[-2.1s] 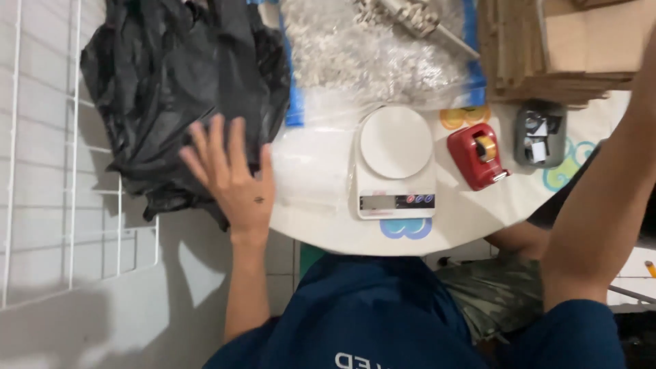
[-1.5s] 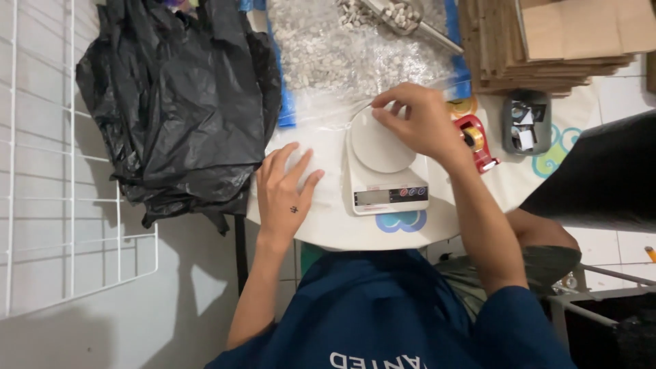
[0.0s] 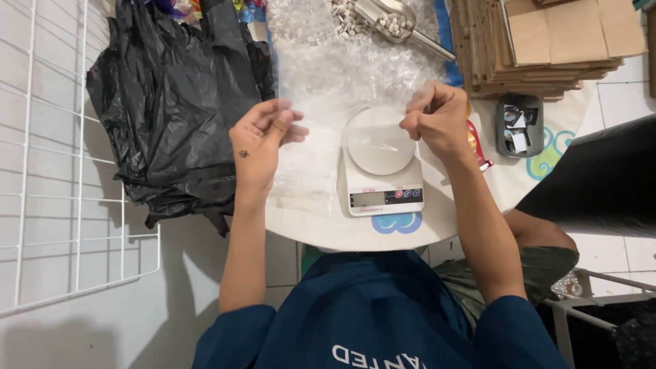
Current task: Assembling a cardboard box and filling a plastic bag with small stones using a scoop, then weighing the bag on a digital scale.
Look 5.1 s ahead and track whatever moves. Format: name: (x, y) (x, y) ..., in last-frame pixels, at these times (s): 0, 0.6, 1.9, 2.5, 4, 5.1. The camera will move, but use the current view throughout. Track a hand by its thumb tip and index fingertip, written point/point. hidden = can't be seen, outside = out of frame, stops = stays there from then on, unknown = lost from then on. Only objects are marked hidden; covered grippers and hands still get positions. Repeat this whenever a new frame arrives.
small clear plastic bag: (354, 128) (374, 120) (400, 89) (394, 77) (313, 53) (300, 56)
metal scoop: (398, 24) (398, 24) (398, 24) (398, 24) (398, 24) (392, 11)
left hand: (290, 111)/(288, 101) (376, 114)/(357, 96) (410, 104)/(418, 99) (402, 137)/(375, 67) (248, 45)/(271, 30) (243, 39)/(279, 30)
right hand: (395, 119)/(411, 111) (378, 108)/(373, 97) (421, 88)/(414, 61) (374, 130)/(407, 73) (429, 51)/(433, 30) (406, 30)/(416, 41)

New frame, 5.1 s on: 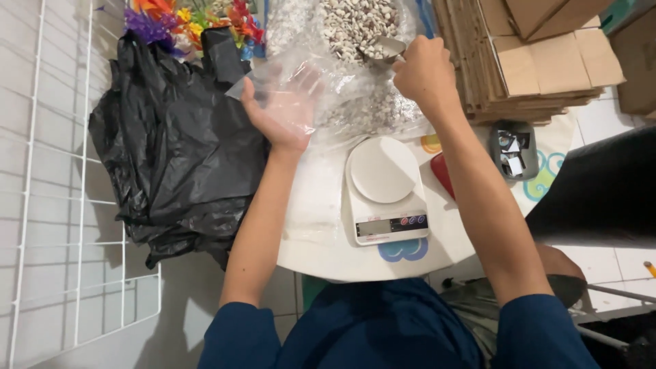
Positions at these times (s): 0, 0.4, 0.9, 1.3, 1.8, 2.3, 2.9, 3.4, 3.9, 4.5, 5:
small clear plastic bag: (302, 94) (304, 94) (312, 96) (313, 98) (315, 93) (316, 93) (309, 77) (306, 78) (339, 94) (324, 102) (340, 95)
metal scoop: (387, 50) (378, 55) (371, 46) (370, 45) (404, 39) (408, 43) (405, 39) (440, 64) (364, 89) (336, 102) (372, 92)
left hand: (247, 81)/(281, 71) (250, 83)/(284, 70) (267, 81)/(286, 70) (270, 80)/(287, 72) (269, 79)/(290, 68) (265, 78)/(290, 68) (250, 72)/(293, 71) (261, 75)/(290, 79) (305, 87)/(323, 78) (277, 89)/(316, 64) (261, 81)/(332, 64)
right hand: (400, 67)/(412, 77) (401, 60)/(400, 60) (381, 61)/(390, 77) (377, 56)/(389, 76) (411, 54)/(417, 49) (416, 56)/(431, 79) (415, 64)/(420, 59) (461, 94)/(466, 85) (391, 109)/(398, 112) (366, 126)/(366, 111) (387, 113)/(394, 101)

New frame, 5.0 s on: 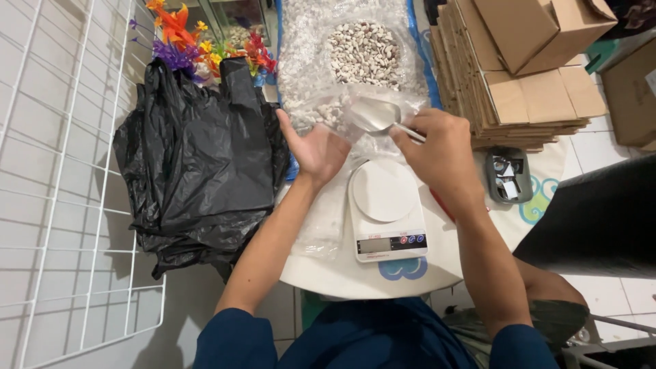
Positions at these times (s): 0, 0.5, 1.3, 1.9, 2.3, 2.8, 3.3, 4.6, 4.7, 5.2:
small clear plastic bag: (346, 118) (380, 123) (319, 118) (319, 110) (315, 107) (308, 106) (313, 107) (339, 113) (334, 107) (321, 103)
metal scoop: (376, 115) (401, 102) (381, 94) (372, 90) (374, 76) (401, 70) (435, 63) (368, 90) (373, 78) (394, 89)
left hand: (274, 104)/(340, 89) (340, 109)/(372, 110) (286, 99)/(313, 104) (285, 100)/(317, 101) (291, 101)/(321, 104) (282, 102)/(313, 100) (286, 104)/(315, 99) (311, 102)/(332, 105) (308, 101)/(330, 102) (291, 99)/(309, 93)
right hand: (390, 134)/(397, 124) (433, 107)/(429, 100) unknown

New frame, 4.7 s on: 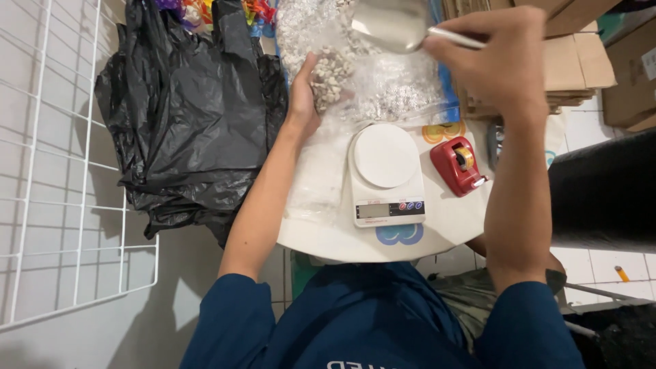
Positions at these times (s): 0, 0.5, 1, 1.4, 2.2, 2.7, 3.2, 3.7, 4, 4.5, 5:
small clear plastic bag: (340, 64) (326, 59) (322, 57) (313, 58) (339, 66) (338, 62) (311, 52) (328, 62) (366, 65) (389, 80) (388, 76)
metal scoop: (395, 25) (408, 45) (400, 35) (433, 19) (400, 51) (392, 17) (415, 27) (409, 36) stops
left hand: (313, 55)/(336, 58) (294, 52)/(313, 47) (288, 51)/(310, 48) (286, 55)/(303, 46) (314, 53)/(333, 53) (312, 54)/(335, 58) (318, 61)/(343, 53) (345, 69)/(358, 118) (312, 52)/(391, 79) (381, 100)/(386, 85) (380, 100)/(369, 85)
right hand: (433, 36)/(434, 29) (427, 50)/(428, 56) (409, 52)/(409, 64) (450, 38)/(447, 50) (436, 59)/(439, 50) (426, 34)/(430, 23) (432, 46)/(428, 54) (375, 71)/(374, 43) (402, 60)/(418, 62) (399, 103)/(406, 80) (388, 119)/(393, 83)

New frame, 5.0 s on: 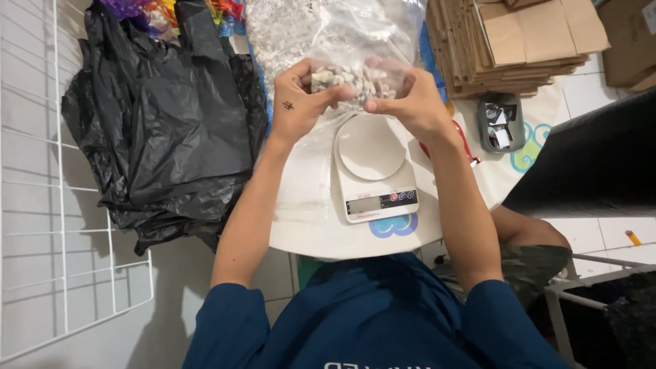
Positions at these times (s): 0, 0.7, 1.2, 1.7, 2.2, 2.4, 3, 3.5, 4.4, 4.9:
small clear plastic bag: (359, 64) (373, 74) (371, 79) (379, 106) (370, 106) (351, 82) (334, 78) (322, 74) (325, 79) (336, 78)
left hand: (352, 89)/(340, 75) (363, 105)/(354, 86) (357, 96)/(364, 77) (359, 117)/(364, 110) (351, 94)/(361, 84) (320, 63)/(347, 68) (299, 58)/(322, 54) (292, 55)/(305, 42) (296, 57)/(312, 44) (307, 56)/(331, 55)
right hand: (363, 108)/(366, 70) (370, 109)/(375, 93) (383, 89)/(380, 87) (392, 116)/(398, 105) (412, 101)/(423, 61) (399, 186)/(421, 153) (398, 190)/(413, 168) (388, 208)/(416, 167) (425, 176)/(428, 147) (417, 130)/(421, 110)

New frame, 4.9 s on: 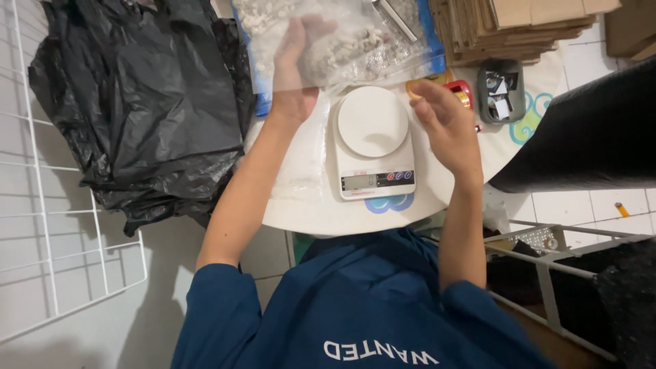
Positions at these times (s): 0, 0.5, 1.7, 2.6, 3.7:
small clear plastic bag: (330, 46) (353, 50) (378, 79) (367, 98) (367, 98)
left hand: (298, 21)/(323, 21) (309, 28)/(356, 22) (359, 66)/(370, 68) (303, 34)/(304, 17) (327, 38)/(307, 31)
right hand: (416, 103)/(420, 81) (399, 25)/(393, 18) (400, 87)/(413, 91) (451, 105)/(441, 108) (451, 108)/(444, 111)

